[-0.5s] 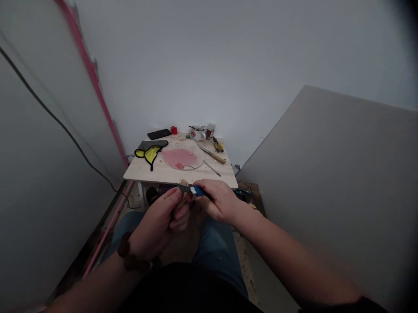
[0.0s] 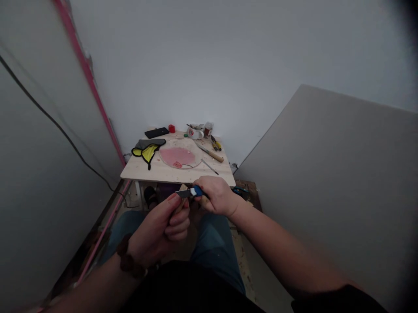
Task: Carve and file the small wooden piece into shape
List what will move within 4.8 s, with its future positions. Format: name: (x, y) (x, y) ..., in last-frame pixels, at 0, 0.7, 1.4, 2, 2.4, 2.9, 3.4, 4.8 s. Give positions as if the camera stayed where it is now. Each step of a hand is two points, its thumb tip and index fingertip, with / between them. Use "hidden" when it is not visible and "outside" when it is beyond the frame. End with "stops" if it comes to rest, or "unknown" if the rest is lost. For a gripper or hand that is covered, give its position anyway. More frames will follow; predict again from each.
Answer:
small wooden piece: (182, 199) (177, 194) (186, 187) (180, 197) (181, 195) (181, 195) (182, 195) (175, 188)
blue and black utility knife: (197, 191) (216, 157) (202, 182) (200, 183) (200, 185) (202, 187) (201, 185) (242, 155)
left hand: (182, 195)/(186, 208) (181, 192)/(184, 209) (192, 184)/(191, 196) (186, 177)/(187, 195) (188, 179)/(186, 196) (186, 181)/(183, 199) (189, 184)/(187, 203) (177, 181)/(178, 202)
right hand: (195, 197)/(192, 192) (217, 163)/(215, 165) (200, 184)/(193, 192) (198, 191)/(193, 183) (199, 193)/(193, 181) (200, 195)/(194, 182) (203, 184)/(198, 174) (233, 152)/(227, 153)

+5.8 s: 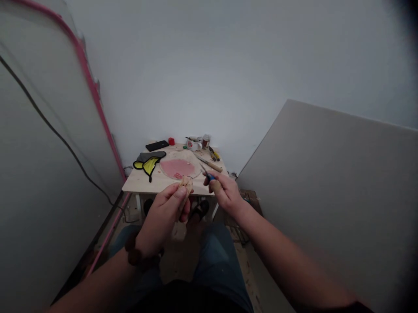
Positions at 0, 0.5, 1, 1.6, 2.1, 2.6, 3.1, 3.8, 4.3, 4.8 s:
small wooden piece: (185, 188) (185, 191) (176, 203) (167, 192) (168, 181) (167, 175) (174, 176) (181, 178) (186, 182) (168, 175)
blue and black utility knife: (212, 178) (196, 186) (191, 171) (196, 177) stops
large metal file with wooden handle: (208, 163) (208, 163) (208, 163) (207, 161) (191, 191) (188, 206) (198, 199) (206, 199) (205, 188) (207, 202)
left hand: (189, 186)/(188, 205) (190, 189)/(187, 206) (181, 204)/(179, 208) (174, 190)/(170, 196) (171, 166)/(170, 175) (167, 165)/(173, 168) (175, 164)/(176, 180) (185, 175)/(182, 192) (191, 178)/(181, 194) (172, 165)/(168, 180)
right hand: (211, 180)/(202, 178) (199, 193)/(191, 186) (186, 178)/(190, 175) (213, 169)/(215, 169) (207, 229)/(201, 210) (206, 245)/(198, 221) (207, 234)/(198, 208) (215, 232)/(207, 209) (224, 234)/(211, 211) (224, 239)/(215, 216)

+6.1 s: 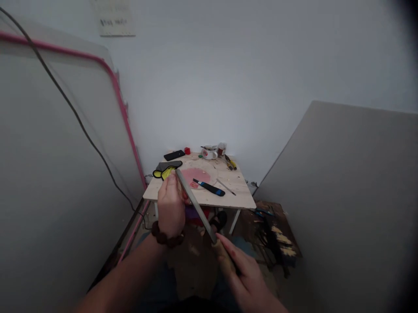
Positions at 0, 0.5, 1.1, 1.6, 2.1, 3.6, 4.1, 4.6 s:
small wooden piece: hidden (174, 185) (180, 186) (192, 194) (189, 189) (181, 184) (186, 188) (191, 193)
large metal file with wooden handle: (204, 220) (202, 217) (198, 214) (199, 196) (198, 200) (215, 202) (199, 211) (209, 189)
right hand: (220, 254)/(212, 230) (220, 253)/(214, 232) (211, 250)/(204, 229) (211, 239)/(205, 219) (210, 238)/(203, 218) (225, 239)/(218, 221) (213, 253)/(205, 230) (215, 219)/(212, 203)

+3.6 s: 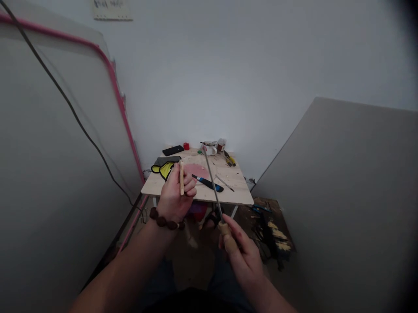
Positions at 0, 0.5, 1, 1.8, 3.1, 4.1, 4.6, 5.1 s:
small wooden piece: (182, 179) (187, 184) (193, 189) (194, 186) (194, 188) (211, 206) (189, 190) (173, 209)
large metal file with wooden handle: (217, 199) (200, 207) (211, 185) (214, 209) (229, 223) (217, 201) (226, 205) (234, 202)
right hand: (226, 236)/(219, 218) (214, 249)/(206, 226) (216, 216)/(214, 199) (228, 240)/(218, 218) (257, 265)/(247, 239) (241, 237)/(228, 223) (243, 241)/(234, 228) (237, 225)/(234, 221)

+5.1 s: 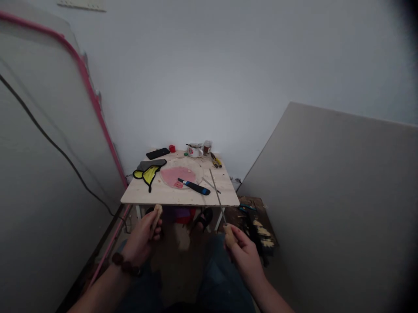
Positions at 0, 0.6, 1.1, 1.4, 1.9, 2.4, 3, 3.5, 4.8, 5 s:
small wooden piece: (156, 218) (168, 190) (165, 194) (174, 201) (173, 203) (172, 201) (184, 211) (158, 205) (163, 203) (162, 203)
large metal file with wooden handle: (220, 205) (196, 210) (195, 222) (187, 203) (194, 213) (183, 201) (188, 191) (193, 208) (177, 218) (170, 205)
left hand: (163, 207)/(162, 213) (168, 181)/(172, 183) (170, 189)/(169, 200) (178, 197)/(177, 212) (182, 199)/(179, 216) (177, 199)/(174, 214) (186, 208)/(183, 222) (165, 201)/(162, 208) stops
right hand: (223, 230)/(220, 225) (211, 243)/(206, 224) (214, 256)/(201, 233) (208, 242)/(197, 220) (210, 243)/(199, 220) (203, 243)/(193, 219) (203, 221)/(197, 203) (203, 237)/(200, 229) (181, 232)/(180, 237) (174, 219)/(175, 223)

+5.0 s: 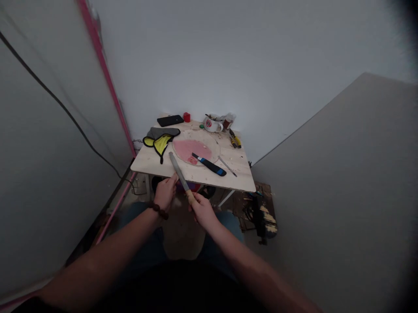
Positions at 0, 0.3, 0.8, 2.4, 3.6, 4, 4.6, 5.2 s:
small wooden piece: (175, 178) (175, 177) (175, 178) (175, 180) (175, 178) (175, 177) (176, 175) (181, 171)
large metal file with wooden handle: (183, 182) (187, 189) (184, 183) hidden (193, 192) (192, 194) (197, 178) (209, 186)
right hand: (187, 197)/(186, 199) (191, 204)/(191, 210) (188, 197)/(189, 204) unknown

